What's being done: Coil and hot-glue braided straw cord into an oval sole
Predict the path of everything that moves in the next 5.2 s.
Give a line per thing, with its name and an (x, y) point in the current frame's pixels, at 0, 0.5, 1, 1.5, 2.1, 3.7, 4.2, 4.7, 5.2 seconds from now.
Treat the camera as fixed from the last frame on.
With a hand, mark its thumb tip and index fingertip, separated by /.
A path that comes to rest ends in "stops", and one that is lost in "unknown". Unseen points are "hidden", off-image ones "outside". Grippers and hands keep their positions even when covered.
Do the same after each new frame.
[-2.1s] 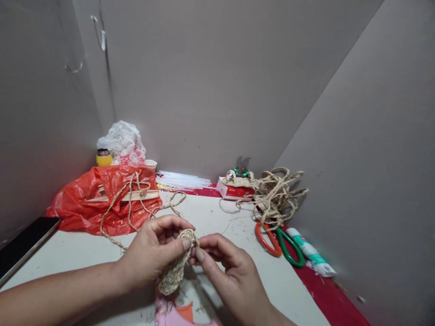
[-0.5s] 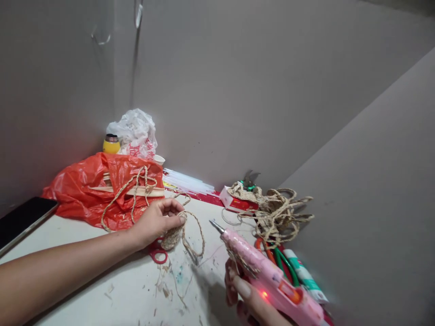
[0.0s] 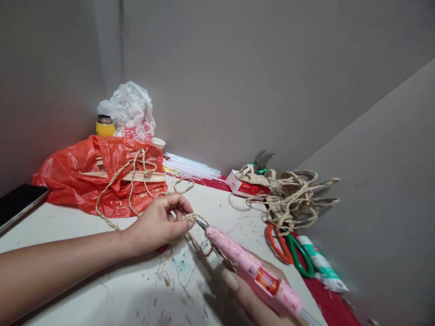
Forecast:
coiled oval sole of braided straw cord: (182, 222) (181, 225) (178, 242) (178, 239) (180, 239) (183, 236) (174, 198) (183, 226) (190, 250)
pink hot glue gun: (253, 270) (249, 269) (253, 270) (254, 270) (253, 271) (251, 277) (202, 297) (192, 323) (192, 323)
left hand: (194, 225)/(189, 217) (193, 228)/(192, 223) (199, 232)/(193, 222) (199, 226)/(193, 218) (198, 221)/(190, 213) (195, 216)/(187, 207) (181, 180)/(175, 174) (200, 215)/(190, 205) (207, 239)/(200, 229)
right hand: (222, 266)/(210, 235) (221, 265)/(210, 236) (222, 261)/(209, 233) (222, 262)/(211, 232) (223, 266)/(212, 233) (220, 271)/(204, 239) (198, 304)/(215, 303) (249, 277)/(256, 230) (224, 248)/(222, 245)

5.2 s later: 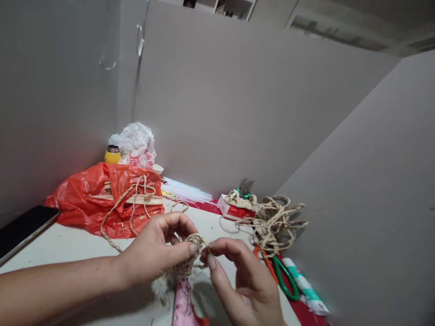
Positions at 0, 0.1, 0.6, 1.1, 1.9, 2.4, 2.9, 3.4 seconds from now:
coiled oval sole of braided straw cord: (188, 258) (190, 260) (195, 270) (195, 272) (192, 272) (194, 257) (203, 259) (199, 251)
left hand: (200, 249)/(195, 241) (201, 250)/(196, 242) (207, 251)/(195, 241) (203, 249)/(194, 240) (201, 245)/(191, 237) (195, 232)/(184, 226) (204, 252)/(197, 228) (203, 252)/(199, 243)
right hand: (213, 258)/(211, 252) (212, 259)/(210, 254) (210, 267)/(209, 254) (211, 273)/(209, 252) (210, 268)/(205, 261) (193, 277)/(201, 245) (202, 269)/(202, 242) (200, 268)/(204, 239)

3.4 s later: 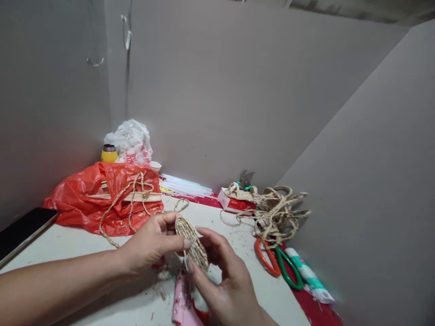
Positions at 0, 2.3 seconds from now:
coiled oval sole of braided straw cord: (193, 244) (173, 224)
pink hot glue gun: (185, 310) (242, 261)
left hand: (197, 246)/(193, 236) (175, 215)/(175, 209)
right hand: (196, 262)/(198, 233) (207, 280)/(203, 283)

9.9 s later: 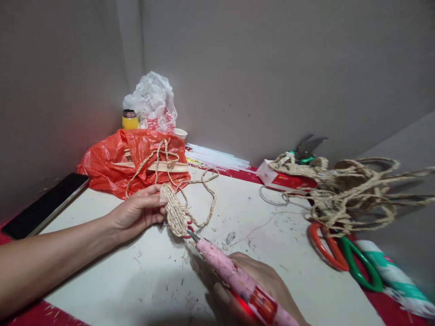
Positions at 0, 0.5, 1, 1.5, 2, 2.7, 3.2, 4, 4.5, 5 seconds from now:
coiled oval sole of braided straw cord: (175, 211) (173, 209) (177, 221) (195, 250) (193, 248) (191, 251) (189, 251) (195, 248) (193, 245) (189, 235)
pink hot glue gun: hidden (221, 299) (192, 311) stops
left hand: (169, 203)/(168, 195) (169, 201)/(164, 195) (170, 207)/(167, 186) (189, 240)/(186, 209) (189, 239)/(184, 207) (192, 245)/(185, 204) (193, 240)/(186, 207) (192, 239)/(189, 208) (204, 269)/(201, 245) (201, 256)/(201, 238)

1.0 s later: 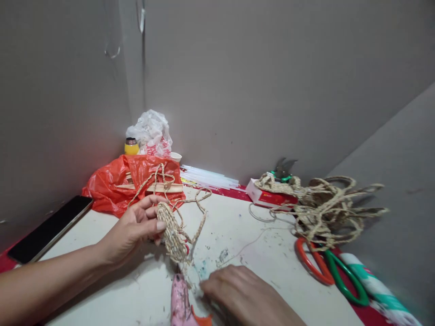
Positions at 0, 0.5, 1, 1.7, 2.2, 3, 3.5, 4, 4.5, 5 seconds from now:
coiled oval sole of braided straw cord: (174, 236) (190, 262) (188, 261) (187, 264) (185, 264) (191, 262) (189, 259) (185, 249) (188, 250) (202, 245)
left hand: (169, 224)/(166, 206) (184, 252)/(182, 226) (185, 252)/(181, 225) (187, 258)/(181, 222) (188, 253)/(182, 225) (187, 253)/(185, 225) (197, 279)/(195, 259) (195, 267)/(195, 251) (198, 267)/(199, 245) (216, 267)/(217, 253)
right hand: (206, 311)/(200, 291) (220, 280)/(211, 259) (217, 283)/(204, 269) (215, 295)/(197, 273) (211, 299)/(197, 270) (207, 279)/(204, 267) (209, 286)/(202, 268) (214, 278)/(207, 271) (217, 277)/(208, 268) (232, 275)/(226, 266)

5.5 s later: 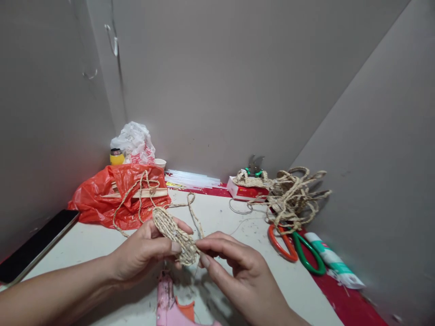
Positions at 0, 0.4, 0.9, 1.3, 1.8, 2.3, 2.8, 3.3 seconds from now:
coiled oval sole of braided straw cord: (175, 235) (173, 234) (173, 231) (174, 232) (175, 233) (180, 241) (167, 248) (161, 225)
left hand: (184, 250)/(188, 233) (181, 250)/(184, 238) (183, 243)/(183, 230) (184, 239)/(184, 228) (184, 239)/(187, 230) (169, 221)/(175, 196) (172, 261)/(175, 247) (170, 232)/(168, 229)
right hand: (204, 254)/(192, 253) (203, 258)/(195, 253) (193, 265)/(193, 251) (195, 260)/(194, 249) (194, 258)/(195, 250) (202, 260)/(198, 247) (187, 263)/(174, 252) (185, 234)/(176, 221)

